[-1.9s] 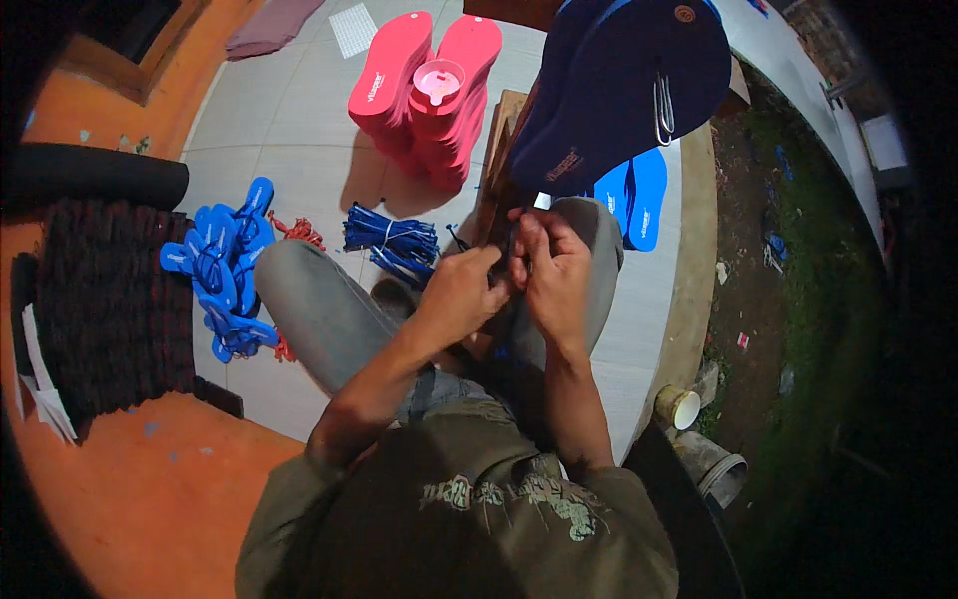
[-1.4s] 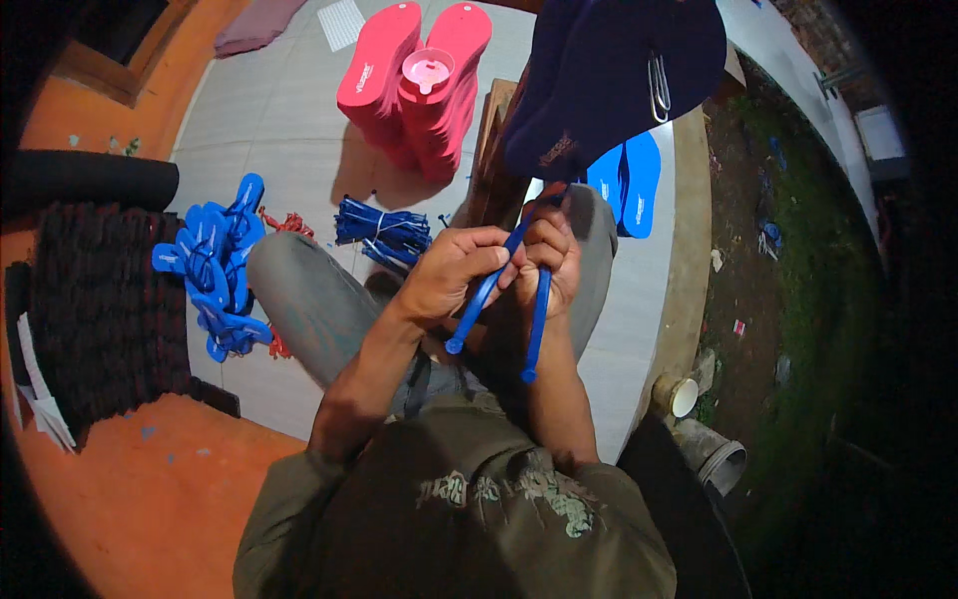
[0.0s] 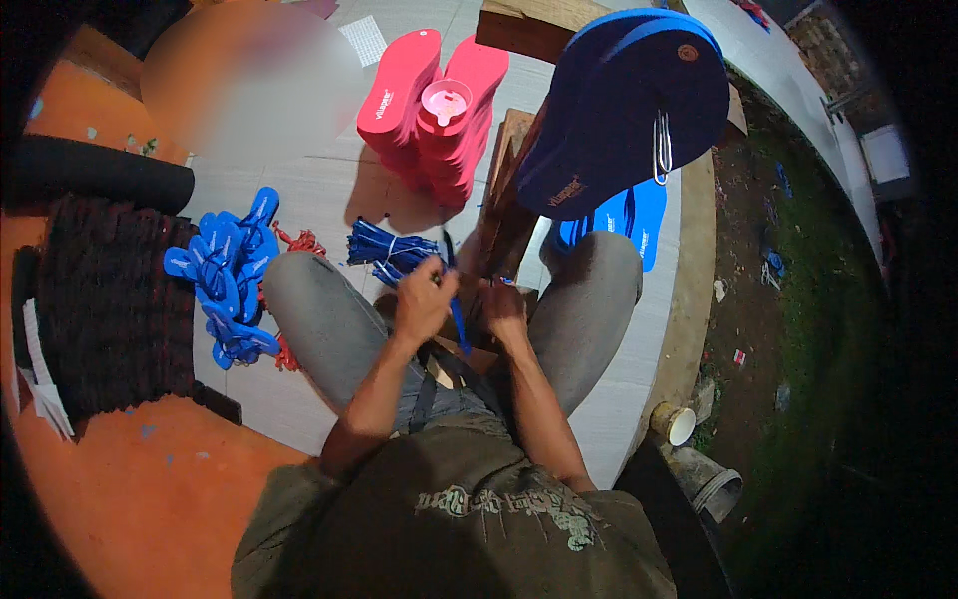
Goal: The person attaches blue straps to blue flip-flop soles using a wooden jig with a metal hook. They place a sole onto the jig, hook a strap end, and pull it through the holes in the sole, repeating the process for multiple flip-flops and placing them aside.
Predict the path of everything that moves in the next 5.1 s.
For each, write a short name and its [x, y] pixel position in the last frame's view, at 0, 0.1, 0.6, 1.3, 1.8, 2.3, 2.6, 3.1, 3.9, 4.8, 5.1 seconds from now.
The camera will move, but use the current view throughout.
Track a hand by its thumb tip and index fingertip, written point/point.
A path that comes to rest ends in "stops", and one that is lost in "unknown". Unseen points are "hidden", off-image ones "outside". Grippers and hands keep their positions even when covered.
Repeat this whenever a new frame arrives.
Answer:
blue flip-flop sole: [632, 123] [632, 123] [632, 123] [632, 123] [632, 123] [625, 128] [629, 128] [575, 286] [584, 279] [609, 102] [597, 110]
blue V-shaped strap: [454, 292] [462, 292] [636, 255] [618, 239] [667, 197] [667, 197] [667, 197] [540, 354] hidden [541, 276] [528, 218]
left hand: [454, 275]/[444, 283] [461, 288]/[448, 294] [482, 319]/[460, 271] [480, 308]/[458, 285] [490, 314]/[475, 281] [622, 82]/[589, 61] [652, 55]/[626, 57] [561, 308]/[535, 248] [586, 272]/[599, 237] [613, 80]/[547, 23] [521, 208]/[510, 206]
right hand: [481, 280]/[491, 285] [486, 272]/[491, 270] [639, 243]/[636, 229] [636, 208]/[625, 204] [707, 145]/[735, 110] [669, 117]/[670, 97] [673, 97]/[668, 97] [601, 295]/[613, 261] [610, 269]/[623, 233] [649, 132]/[647, 167] [526, 235]/[532, 227]

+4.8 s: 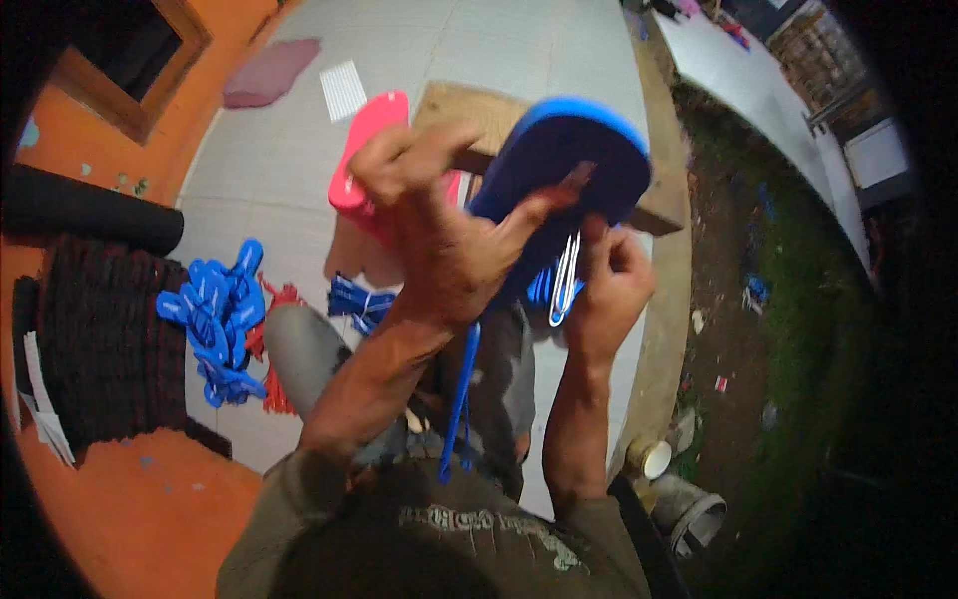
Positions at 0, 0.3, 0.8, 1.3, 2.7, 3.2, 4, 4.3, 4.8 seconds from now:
blue flip-flop sole: [551, 202] [543, 205] [543, 205] [543, 205] [582, 198] [574, 194] [572, 243] [487, 433] [580, 359]
blue V-shaped strap: [461, 389] [479, 302] [485, 354] [468, 328] [545, 312] [536, 316] [567, 256] [532, 292] [466, 357]
left hand: [542, 201]/[472, 152] [471, 294]/[463, 291] [467, 354]/[471, 349] [369, 351]/[410, 330] [629, 214]/[579, 163] [622, 179]/[575, 164] [555, 171]/[555, 183] [459, 339]/[478, 336] [545, 346]/[558, 290]
right hand: [587, 234]/[584, 265] [479, 315]/[486, 306] [480, 405]/[489, 401] [596, 482]/[583, 432] [567, 319]/[543, 303] [582, 286]/[554, 298] [636, 228]/[603, 215] [552, 324]/[549, 301] [594, 345]/[620, 323]

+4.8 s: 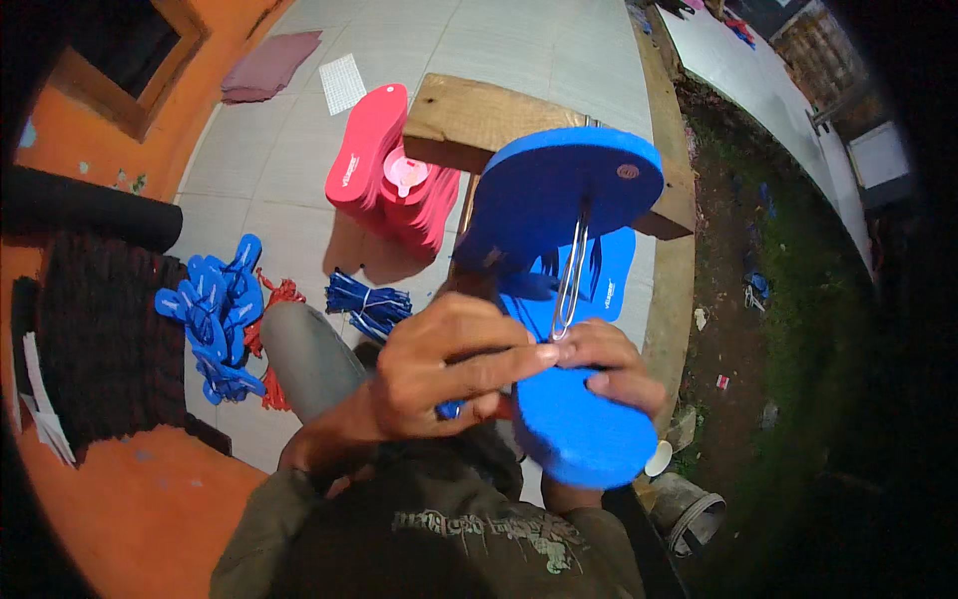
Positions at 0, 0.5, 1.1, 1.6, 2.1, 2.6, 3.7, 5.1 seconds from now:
blue flip-flop sole: [566, 386] [568, 360] [587, 225] [605, 224] [602, 228] [598, 229] [531, 326] [430, 374]
blue V-shaped strap: [452, 407] [466, 356] [480, 299] [560, 309] [554, 319] [537, 321] [513, 370] hidden
left hand: [521, 400]/[536, 348] [526, 341]/[525, 307] [451, 268]/[454, 245] [551, 316]/[511, 301] [552, 283]/[499, 303] [543, 249]/[536, 268] [499, 328]/[488, 291] [419, 316]/[404, 307]
right hand: [568, 398]/[593, 377] [577, 351]/[599, 335] [587, 218]/[625, 190] [587, 225]/[625, 191] [588, 222]/[614, 188] [587, 226]/[613, 189] [569, 336]/[568, 313] [463, 380]/[463, 375]

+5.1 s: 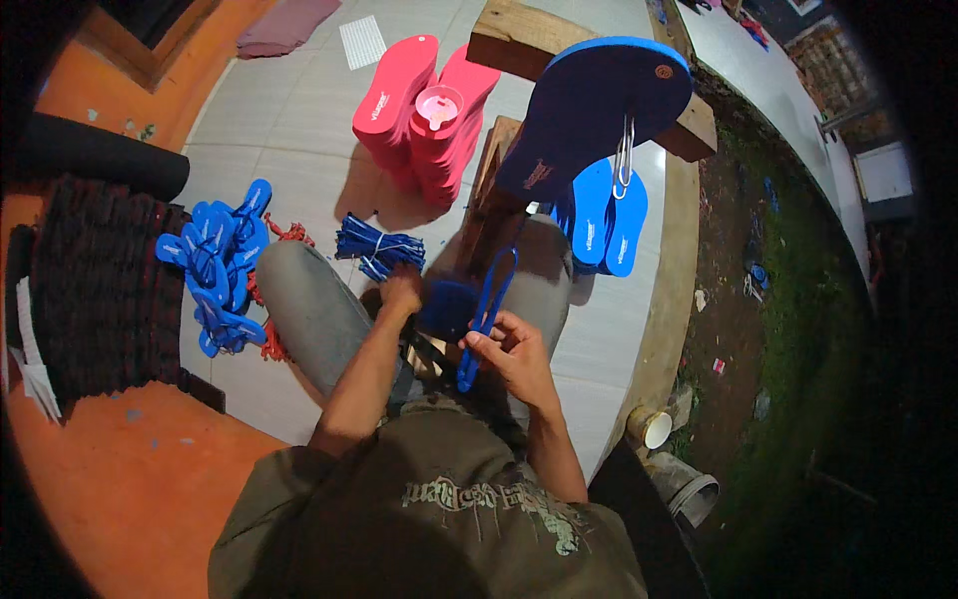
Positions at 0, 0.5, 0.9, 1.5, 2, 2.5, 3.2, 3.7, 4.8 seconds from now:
blue flip-flop sole: [587, 120] [587, 120] [591, 113] [580, 166] [556, 277] [447, 224] [584, 243] [616, 195] [588, 124]
blue V-shaped strap: [488, 311] [560, 204] [415, 179] [503, 269] [553, 324] [466, 349] hidden hidden [509, 257]
left hand: [423, 283]/[409, 273] [551, 213]/[552, 198] [584, 195]/[592, 182] [618, 142]/[595, 129] [536, 346]/[503, 302] [389, 206]/[429, 189] [570, 272]/[601, 235] [623, 243]/[580, 160] [514, 180]/[499, 179]
right hand: [473, 336]/[473, 331] [620, 197]/[642, 173] [649, 61]/[645, 65] [657, 136]/[635, 130] [575, 299]/[604, 267] [542, 309]/[563, 272] [631, 285]/[623, 241] [648, 242]/[675, 213] [549, 226]/[561, 220]

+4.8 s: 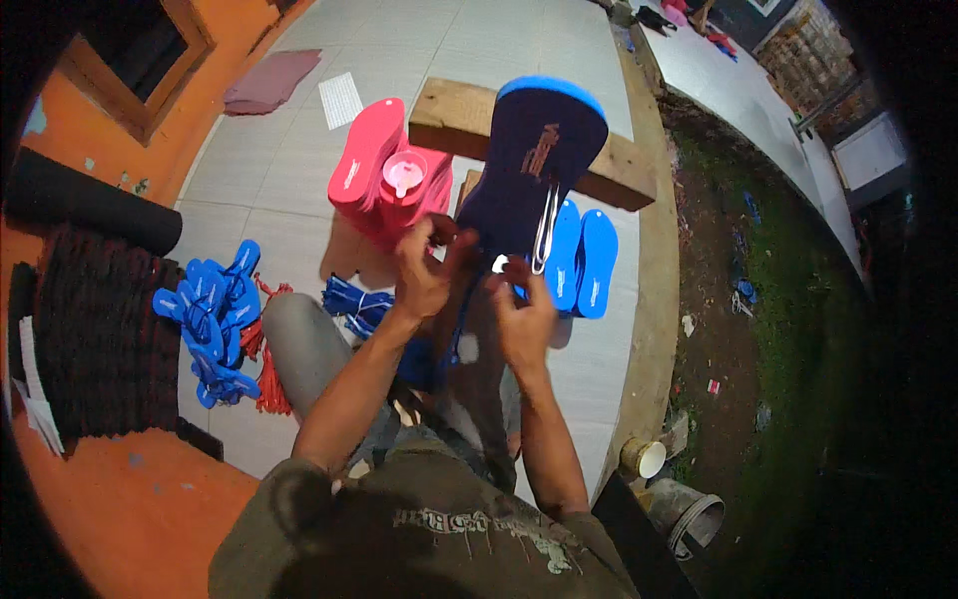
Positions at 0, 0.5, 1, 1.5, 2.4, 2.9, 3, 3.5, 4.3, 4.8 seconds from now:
blue flip-flop sole: [527, 172] [527, 172] [527, 172] [530, 176] [524, 208] [535, 370] [535, 361] [547, 350] [578, 202] [580, 199]
blue V-shaped strap: [467, 307] [489, 309] [479, 282] [506, 282] [545, 298] [468, 370] [463, 342] [469, 312] [477, 263] [469, 279]
left hand: [466, 236]/[453, 236] [458, 337]/[451, 313] [357, 224]/[376, 219] [566, 81]/[546, 72] [501, 139]/[519, 152] [514, 387]/[513, 335] [506, 353]/[504, 310] [510, 329]/[518, 293] [453, 235]/[448, 224] [387, 224]/[411, 219]
right hand: [503, 276]/[516, 269] [496, 355]/[496, 337] [615, 318]/[604, 308] [561, 247]/[537, 257] [599, 199]/[592, 184] [512, 378]/[530, 349] [516, 370]/[537, 335] [555, 339]/[558, 335] [574, 197]/[599, 169] [572, 201]/[594, 175]

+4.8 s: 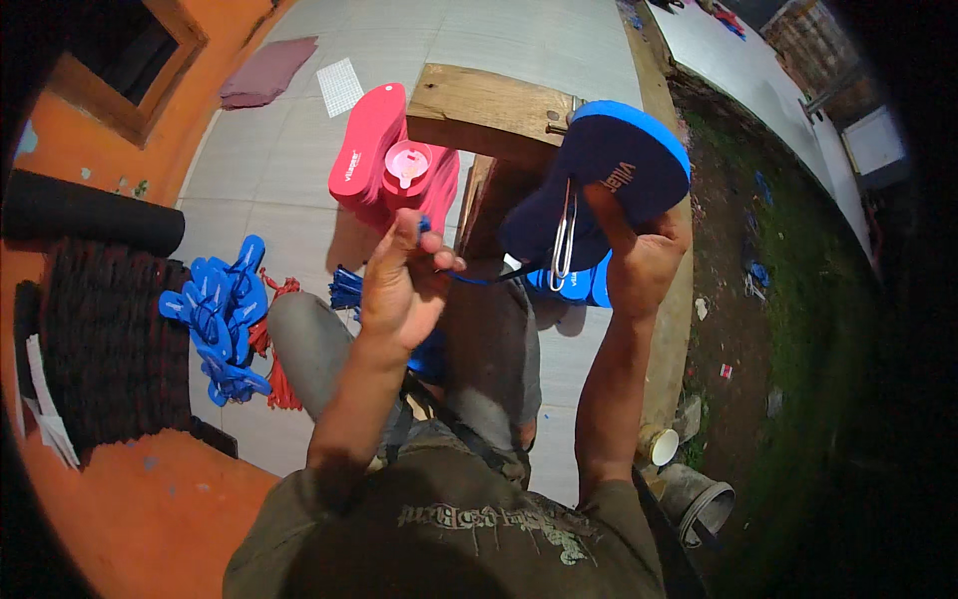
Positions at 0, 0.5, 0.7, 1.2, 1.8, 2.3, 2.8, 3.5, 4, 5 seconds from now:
blue flip-flop sole: [428, 356] [428, 356] [428, 356] [428, 356] [428, 356] [428, 356] [428, 356] [428, 356] [450, 371] [495, 399]
blue flip-flop sole: [596, 187] [597, 189] [595, 181] [599, 184] [573, 243] [553, 399] [512, 326] [474, 352] [500, 313] [428, 326]
blue V-shaped strap: [479, 279] [471, 252] [476, 243] [547, 280] [507, 302] [494, 336] [485, 357] [459, 365] [486, 348] [413, 347]
left hand: [388, 222]/[415, 214] [379, 202]/[407, 182] [419, 178]/[439, 163] [544, 293]/[528, 279] [514, 190]/[526, 184] [562, 299]/[535, 233] [501, 330]/[487, 323] [471, 417]/[462, 410] [404, 337]/[382, 297] [336, 274]/[348, 273]
right hand: [590, 194]/[613, 164] [589, 193]/[613, 166] [589, 189]/[613, 161] [597, 192]/[615, 153] [587, 252]/[603, 211] [577, 313]/[589, 276] [538, 317]/[537, 309] [491, 347]/[491, 343] [576, 298]/[567, 283] [550, 354]/[552, 342]

